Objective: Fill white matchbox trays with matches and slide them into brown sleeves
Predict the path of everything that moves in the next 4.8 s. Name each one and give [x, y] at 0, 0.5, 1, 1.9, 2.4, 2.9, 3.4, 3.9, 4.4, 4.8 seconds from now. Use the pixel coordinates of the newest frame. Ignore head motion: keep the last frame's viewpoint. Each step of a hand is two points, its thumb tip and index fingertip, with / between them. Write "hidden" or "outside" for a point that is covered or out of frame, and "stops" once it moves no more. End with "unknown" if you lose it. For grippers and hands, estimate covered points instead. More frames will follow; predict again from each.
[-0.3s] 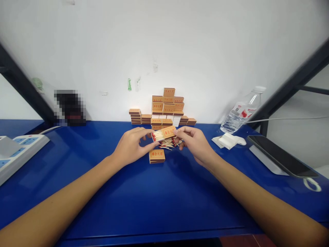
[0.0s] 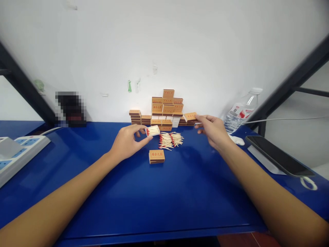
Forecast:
white tray of matches: [153, 131] [146, 130] [141, 135] hidden hidden hidden hidden hidden hidden hidden
brown matchbox sleeve: [157, 155] [157, 155] [157, 155] [155, 136] [168, 129] [189, 115] [191, 118] stops
white tray of matches: hidden hidden hidden hidden [151, 136] [148, 136] [145, 134] [139, 137] [140, 135] hidden
brown matchbox sleeve: [157, 161] [157, 161] [157, 161] [157, 161] [157, 161] [157, 161] [157, 161] [157, 161] [156, 159] [150, 137]
left hand: [151, 138]/[148, 130] [145, 135]/[140, 131] [143, 136]/[140, 130] [157, 143]/[155, 137] [155, 142]/[153, 135] [152, 142]/[148, 133] [149, 140]/[145, 133] [141, 143]/[138, 138] [158, 167]/[156, 157] [150, 143]/[149, 138]
right hand: [194, 115]/[195, 120] [195, 117]/[197, 121] [173, 138]/[175, 137] [162, 137]/[162, 134] [171, 126]/[174, 132] [192, 112]/[195, 117] [191, 113]/[190, 118] [196, 116]/[196, 121] [194, 117]/[194, 124] [171, 123]/[170, 130]

